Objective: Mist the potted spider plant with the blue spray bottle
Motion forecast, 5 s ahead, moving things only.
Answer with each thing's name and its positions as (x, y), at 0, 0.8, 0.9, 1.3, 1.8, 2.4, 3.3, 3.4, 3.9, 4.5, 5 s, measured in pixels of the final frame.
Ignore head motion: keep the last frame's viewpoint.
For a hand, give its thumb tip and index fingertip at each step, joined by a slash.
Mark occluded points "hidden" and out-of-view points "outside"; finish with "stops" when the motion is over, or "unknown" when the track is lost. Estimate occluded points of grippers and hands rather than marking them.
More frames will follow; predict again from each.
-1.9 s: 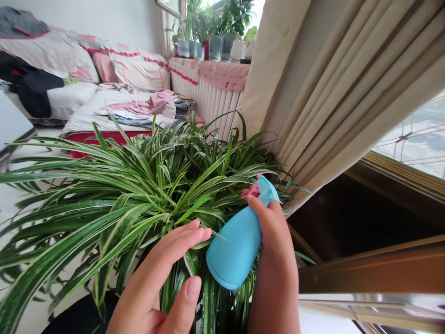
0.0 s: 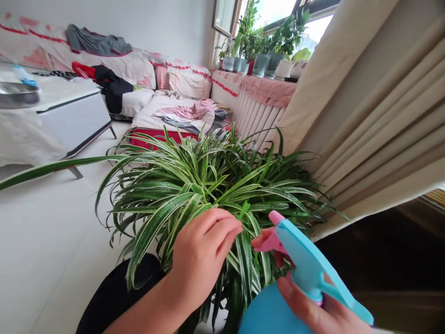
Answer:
blue spray bottle with pink nozzle: (291, 295) (240, 304) (241, 303) (228, 302) (221, 305) (218, 303) (216, 301) (216, 303) (216, 304) (214, 299) (213, 295)
left hand: (232, 224)/(239, 227) (182, 215)/(185, 226) (182, 216)/(186, 227) (188, 218)/(193, 219) (187, 219)/(197, 210) (195, 222)/(204, 219) (194, 224)/(201, 221) (194, 224)/(201, 221) (194, 223)/(200, 220) (194, 223)/(201, 221) (189, 220)/(194, 217)
right hand: (278, 270)/(268, 232) (234, 261)/(232, 224) (234, 262)/(232, 224) (221, 278)/(221, 227) (214, 287)/(210, 233) (214, 278)/(206, 246) (215, 277)/(208, 237) (214, 280)/(206, 240) (214, 277)/(206, 248) (213, 276)/(207, 245) (216, 268)/(220, 227)

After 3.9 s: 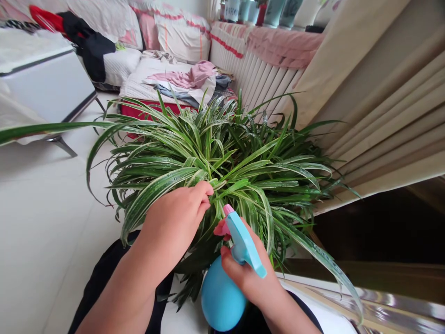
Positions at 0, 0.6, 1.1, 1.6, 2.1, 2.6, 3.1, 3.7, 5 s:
blue spray bottle with pink nozzle: (228, 276) (227, 273) (226, 269) (228, 273) (234, 268) (239, 273) (236, 270) (235, 268) (252, 270)
left hand: (200, 200)/(207, 197) (201, 201)/(208, 198) (196, 197)/(200, 194) (182, 191)/(188, 188) (179, 189)/(186, 186) (183, 189)/(187, 185) (183, 189)/(187, 186) (182, 191)/(187, 188) (236, 264)/(251, 218)
right hand: (224, 252)/(216, 225) (224, 251)/(216, 222) (227, 244)/(229, 204) (229, 238)/(225, 224) (235, 235)/(233, 222) (234, 233)/(233, 200) (236, 234)/(233, 222) (237, 233)/(234, 218) (254, 241)/(254, 216)

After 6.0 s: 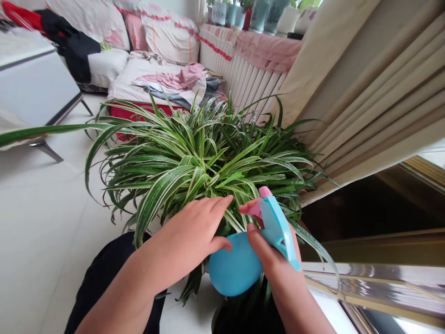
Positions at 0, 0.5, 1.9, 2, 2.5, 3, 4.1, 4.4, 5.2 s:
blue spray bottle with pink nozzle: (245, 252) (245, 251) (252, 247) (255, 245) (262, 246) (267, 247) (271, 313) (244, 282) (244, 276)
left hand: (227, 239)/(233, 198) (220, 228)/(224, 190) (261, 265)/(256, 200) (264, 278)/(255, 195) (280, 298)/(260, 196) (282, 299)/(259, 188) outside/(261, 244) (251, 322)/(245, 236) (242, 298)/(241, 233)
right hand: (247, 223)/(248, 191) (248, 222)/(251, 190) (251, 222)/(250, 198) (250, 222)/(251, 193) (254, 220)/(253, 201) (260, 220)/(258, 204) outside/(263, 246) (225, 291)/(238, 225) (234, 282)/(247, 225)

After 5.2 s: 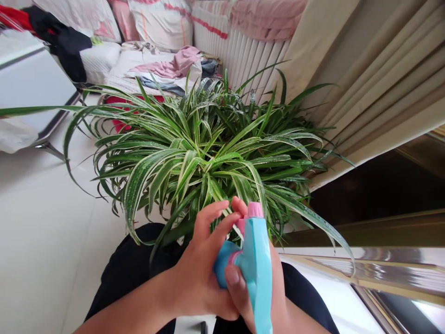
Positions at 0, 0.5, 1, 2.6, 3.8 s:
blue spray bottle with pink nozzle: (240, 263) (269, 268) (265, 269) (267, 269) (263, 270)
left hand: (241, 286)/(238, 217) (217, 234)/(242, 222) (222, 233)/(248, 236) (237, 250)/(255, 248) (239, 262)/(253, 251)
right hand: (226, 270)/(241, 206) (295, 255)/(282, 214) (281, 257)/(289, 197) (272, 244)/(269, 202) (268, 241)/(254, 221)

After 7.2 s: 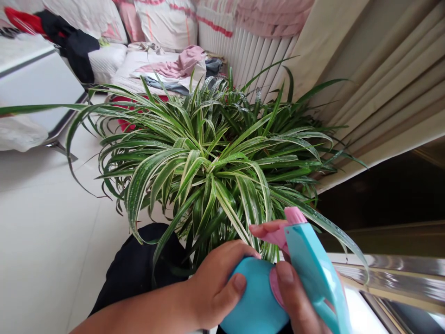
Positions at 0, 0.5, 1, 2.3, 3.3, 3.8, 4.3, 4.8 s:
blue spray bottle with pink nozzle: (273, 286) (273, 286) (273, 288) (265, 280) (268, 284) stops
left hand: (248, 279)/(263, 265) (248, 278)/(264, 264) (247, 279)/(265, 263) (241, 269)/(258, 259) (243, 275)/(259, 262) (244, 273)/(261, 262) (245, 279)/(262, 264) (244, 281)/(265, 261)

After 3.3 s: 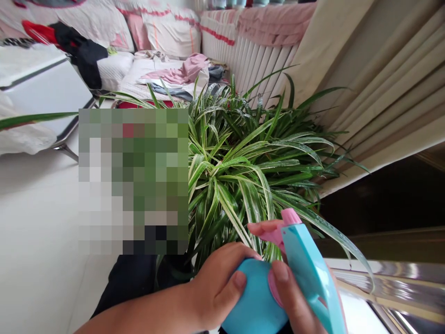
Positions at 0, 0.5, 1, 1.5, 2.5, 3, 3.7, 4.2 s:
blue spray bottle with pink nozzle: (271, 286) (269, 284) (271, 288) (270, 287) (260, 284) (261, 282) stops
left hand: (246, 277)/(262, 266) (247, 275)/(264, 265) (248, 281)/(265, 267) (247, 283)/(268, 264) (239, 266)/(258, 260) (241, 265)/(260, 259) (241, 261)/(258, 261) (242, 261)/(258, 259)
right hand: (274, 258)/(260, 227) (271, 260)/(263, 220) (271, 262)/(264, 221) (269, 258)/(258, 241) (259, 258)/(255, 216) (260, 257)/(258, 214) (260, 250)/(254, 221) (263, 255)/(259, 227)

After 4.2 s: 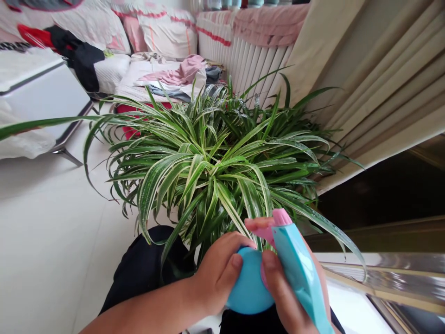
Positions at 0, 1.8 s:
right hand: (262, 249)/(257, 222) (255, 253)/(254, 213)

